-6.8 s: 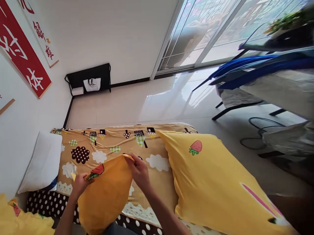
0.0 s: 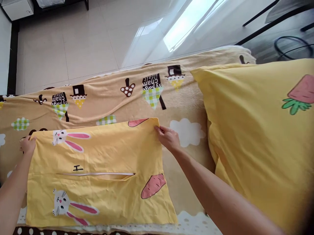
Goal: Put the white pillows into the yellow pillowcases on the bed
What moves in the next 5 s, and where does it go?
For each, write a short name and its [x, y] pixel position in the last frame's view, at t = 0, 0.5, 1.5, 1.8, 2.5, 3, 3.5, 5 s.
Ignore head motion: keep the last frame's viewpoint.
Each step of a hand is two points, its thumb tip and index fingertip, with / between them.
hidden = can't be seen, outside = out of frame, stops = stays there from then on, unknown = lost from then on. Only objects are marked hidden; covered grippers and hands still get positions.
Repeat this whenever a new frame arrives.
yellow rabbit-print pillowcase: [97, 174] [95, 159] stops
left hand: [34, 134]/[31, 136] [77, 154]/[73, 144] [74, 179]/[72, 167] unknown
right hand: [155, 125]/[155, 133] [107, 154]/[107, 142] [113, 178]/[112, 167] [162, 194]/[162, 181] [151, 182]/[149, 170] [89, 139]/[86, 132] [120, 128]/[122, 118] [112, 182]/[113, 171]

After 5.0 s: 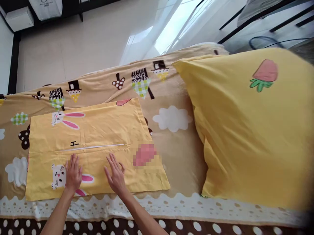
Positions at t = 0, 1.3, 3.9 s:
left hand: [79, 167]/[78, 156] [83, 165]/[86, 158] unknown
right hand: [107, 168]/[107, 156] [94, 167]/[87, 161] unknown

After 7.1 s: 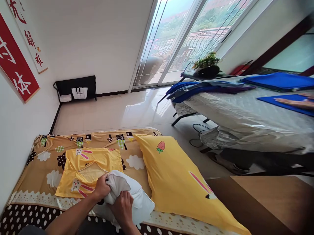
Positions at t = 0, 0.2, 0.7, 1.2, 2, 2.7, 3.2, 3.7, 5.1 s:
yellow rabbit-print pillowcase: [91, 170] [91, 170] [91, 170] [91, 170] [85, 159] [82, 161] [80, 165] [82, 163] [83, 163]
white pillow: [130, 198] [125, 194] [154, 187] [126, 167] [123, 171] [119, 171] [119, 172] [120, 171] [118, 170]
left hand: [110, 185]/[113, 181] [123, 186]/[126, 182] [117, 175]/[112, 163] [92, 176]/[92, 176] [82, 171]/[84, 166] [86, 182]/[86, 185] [85, 180]/[87, 180] [91, 187]/[89, 187] [90, 188]/[92, 188]
right hand: [112, 202]/[114, 194] [125, 196]/[128, 192] [128, 171]/[125, 170] [98, 172]/[95, 172] [88, 170]/[88, 170] [88, 167]/[87, 165] [89, 180]/[86, 167] [87, 167]/[86, 164] [93, 173]/[89, 170]

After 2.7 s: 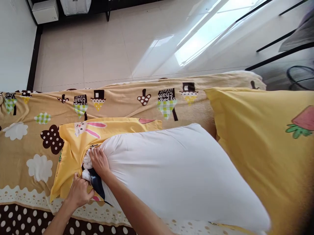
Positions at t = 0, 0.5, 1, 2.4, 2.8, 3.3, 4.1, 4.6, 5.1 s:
yellow rabbit-print pillowcase: [78, 149] [76, 153] [79, 152] [81, 154] [82, 148] [90, 143] [96, 143] [100, 152] [95, 146]
white pillow: [169, 175] [168, 178] [176, 176] [177, 181] [174, 178] [179, 180] [181, 178] [198, 182] [173, 175]
left hand: [90, 187]/[89, 190] [86, 176]/[90, 173] [99, 195]/[96, 192] [99, 201]/[101, 199] [93, 163]/[95, 159] [92, 152]/[90, 156] [105, 158]/[105, 153] [111, 156]/[113, 150] [111, 152]/[111, 154]
right hand: [92, 155]/[90, 150] [94, 178]/[89, 156] [91, 157]/[88, 149] [106, 179]/[96, 171] [103, 159]/[103, 144] [105, 165]/[98, 159] [119, 155]/[122, 140] [111, 159]/[104, 153] [128, 162]/[124, 150]

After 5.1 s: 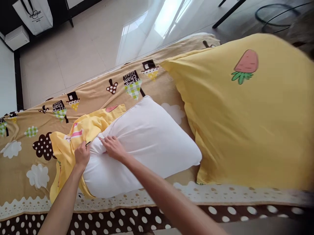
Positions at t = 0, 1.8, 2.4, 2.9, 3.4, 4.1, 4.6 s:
yellow rabbit-print pillowcase: [74, 145] [69, 150] [69, 155] [68, 156] [63, 157] [64, 155] [60, 159]
white pillow: [140, 150] [130, 156] [130, 161] [128, 160] [124, 160] [125, 162] [122, 174]
left hand: [87, 146]/[89, 148] [88, 191]/[87, 188] [83, 207]/[84, 203] [54, 184]/[55, 188] [34, 190]/[34, 190] [83, 183]/[84, 176] [91, 197]/[92, 203]
right hand: [104, 150]/[100, 141] [86, 182]/[81, 178] [83, 185]/[79, 182] [93, 184]/[82, 177] [94, 181]/[85, 178] [95, 182]/[82, 177] [78, 189]/[69, 185]

